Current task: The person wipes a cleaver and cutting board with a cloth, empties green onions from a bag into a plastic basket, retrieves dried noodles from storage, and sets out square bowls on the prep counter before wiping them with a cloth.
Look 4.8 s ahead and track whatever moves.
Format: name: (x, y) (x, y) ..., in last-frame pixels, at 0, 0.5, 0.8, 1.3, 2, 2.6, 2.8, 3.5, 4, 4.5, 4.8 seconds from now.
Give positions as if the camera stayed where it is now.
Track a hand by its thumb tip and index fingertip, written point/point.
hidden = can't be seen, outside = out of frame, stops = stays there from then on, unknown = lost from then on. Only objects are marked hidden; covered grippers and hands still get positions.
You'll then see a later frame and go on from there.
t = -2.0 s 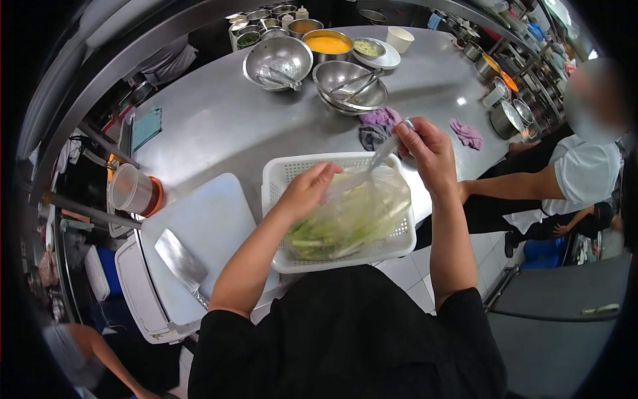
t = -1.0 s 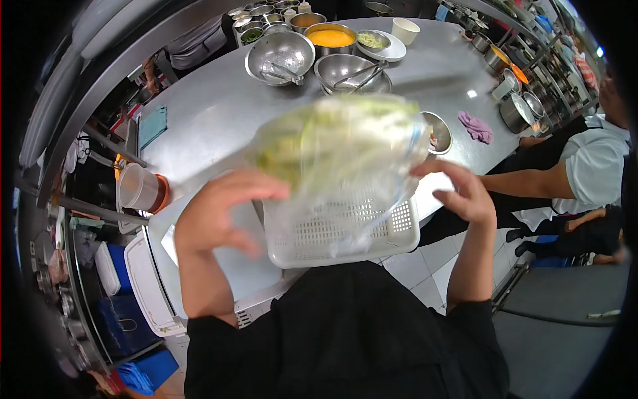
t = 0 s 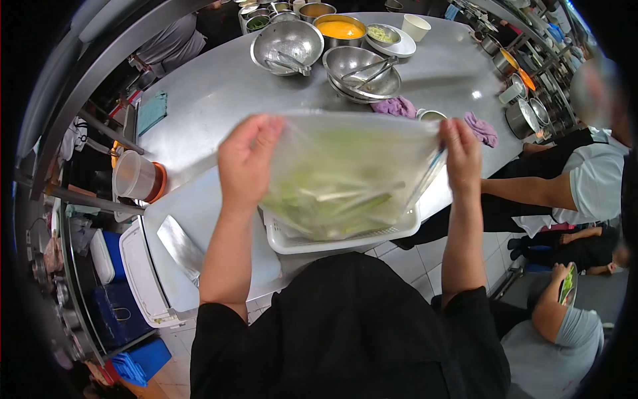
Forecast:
clear plastic bag: (349, 170) (346, 158) (346, 133) (369, 95) (367, 124) (400, 127) (401, 130) (388, 131) stops
left hand: (277, 120)/(277, 121) (281, 171)/(277, 146) (292, 143)/(297, 149) (304, 110)/(310, 116) (284, 148)/(284, 147) (317, 144)/(315, 140) (329, 128)/(326, 132) (341, 173)/(333, 171) stops
right hand: (446, 119)/(438, 129) (416, 179)/(416, 160) (413, 120)/(405, 116) (466, 72)/(454, 67) (415, 146)/(423, 127) (422, 172)/(420, 167) (418, 174)/(417, 171) (420, 178)/(422, 176) (420, 182)/(421, 177) stops

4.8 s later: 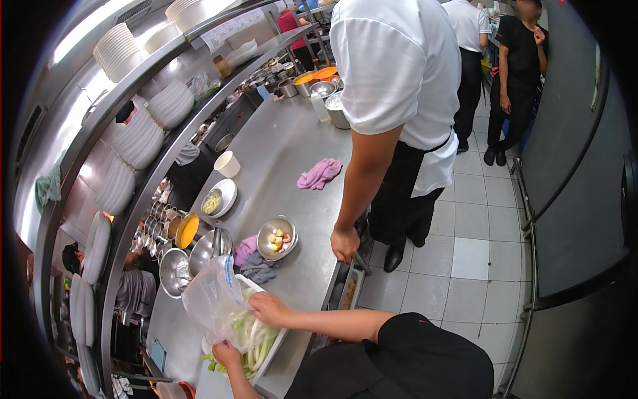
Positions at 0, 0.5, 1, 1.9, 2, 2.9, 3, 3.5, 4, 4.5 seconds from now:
clear plastic bag: (215, 299) (215, 299) (215, 300) (227, 284) (219, 284) (204, 306) (175, 297) (162, 328) stops
white plastic basket: (252, 339) (252, 339) (252, 339) (252, 339) (252, 339) (228, 348) (202, 345) (181, 353) stops
left hand: (227, 338)/(225, 336) (228, 338)/(225, 336) (228, 338)/(227, 337) (218, 338)/(216, 338) (211, 338)/(210, 337) (192, 358)/(189, 361) (169, 357)/(166, 358) (163, 367)/(157, 371) (159, 379)/(155, 381) outside/(285, 398)
right hand: (255, 308)/(253, 304) (254, 308)/(252, 304) (254, 308)/(252, 303) (249, 269)/(250, 272) (238, 269)/(241, 272) (233, 309)/(239, 308) (205, 308)/(210, 308) (179, 330)/(188, 326) (220, 349)/(223, 342) (314, 344)/(317, 345)

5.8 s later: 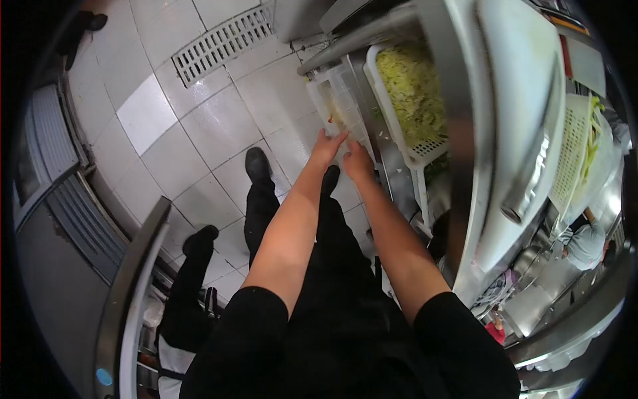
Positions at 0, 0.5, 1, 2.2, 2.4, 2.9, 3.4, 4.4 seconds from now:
translucent plastic noodle bin: (337, 105) (304, 138) (304, 138) hidden hidden hidden hidden hidden
left hand: (346, 130)/(327, 128) (270, 164)/(265, 162) (273, 164)/(265, 163) (412, 318)/(406, 309) (423, 349)/(420, 340) (466, 356)/(462, 348) (470, 347)/(468, 339) (435, 367)/(434, 362)
right hand: (345, 152)/(349, 138) (346, 142)/(348, 135) (348, 152)/(357, 140) (342, 321)/(338, 320) (350, 321)/(344, 318) (381, 313)/(375, 313) (386, 325)/(380, 323) (349, 337)/(347, 334)

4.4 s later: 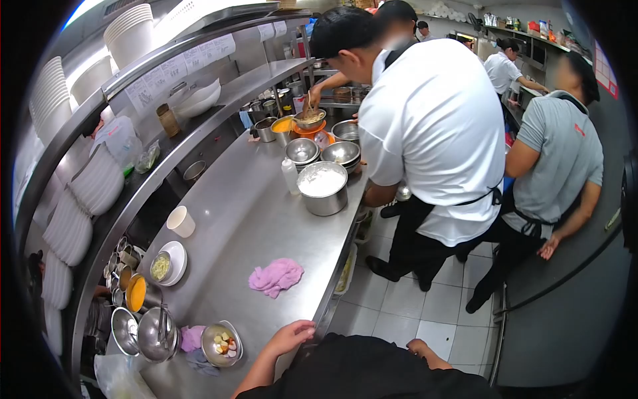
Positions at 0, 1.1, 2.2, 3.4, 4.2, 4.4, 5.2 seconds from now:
pink cloth: (275, 276) (281, 270) (299, 274) (299, 274) (301, 248) (301, 257) (301, 257)
left hand: (311, 329)/(314, 323) (291, 267)/(277, 263) (311, 274)/(298, 269) (311, 275)/(297, 270) (301, 249)/(290, 245) (359, 257)/(356, 255) (455, 279)/(451, 282)
right hand: (405, 345)/(404, 347) (412, 280)/(413, 284) (408, 277)/(410, 281) (415, 278)/(417, 282) (452, 307)/(452, 310) (457, 314)/(456, 316) (508, 225)/(507, 227)

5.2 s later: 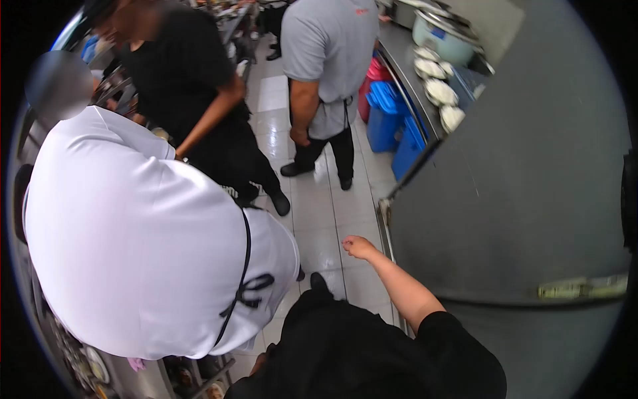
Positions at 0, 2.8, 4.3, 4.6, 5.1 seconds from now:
packet of dried noodles: hidden hidden hidden outside (273, 53)

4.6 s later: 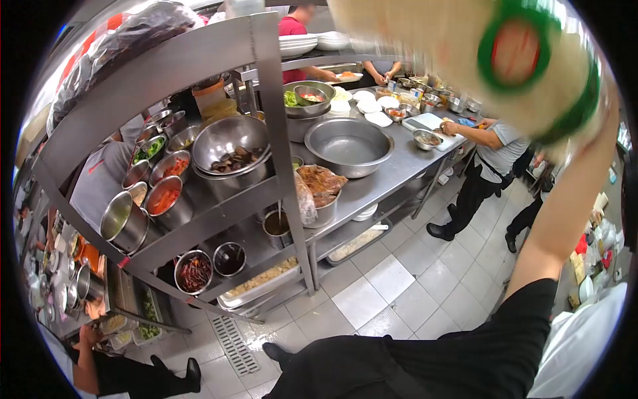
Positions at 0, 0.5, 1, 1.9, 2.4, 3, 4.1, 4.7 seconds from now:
packet of dried noodles: (478, 55) (352, 328) outside hidden hidden hidden hidden hidden
left hand: (117, 337)/(117, 334) outside/(278, 398) outside unknown
right hand: (570, 73)/(559, 63) (353, 306)/(353, 304) (211, 392)/(212, 393) unknown

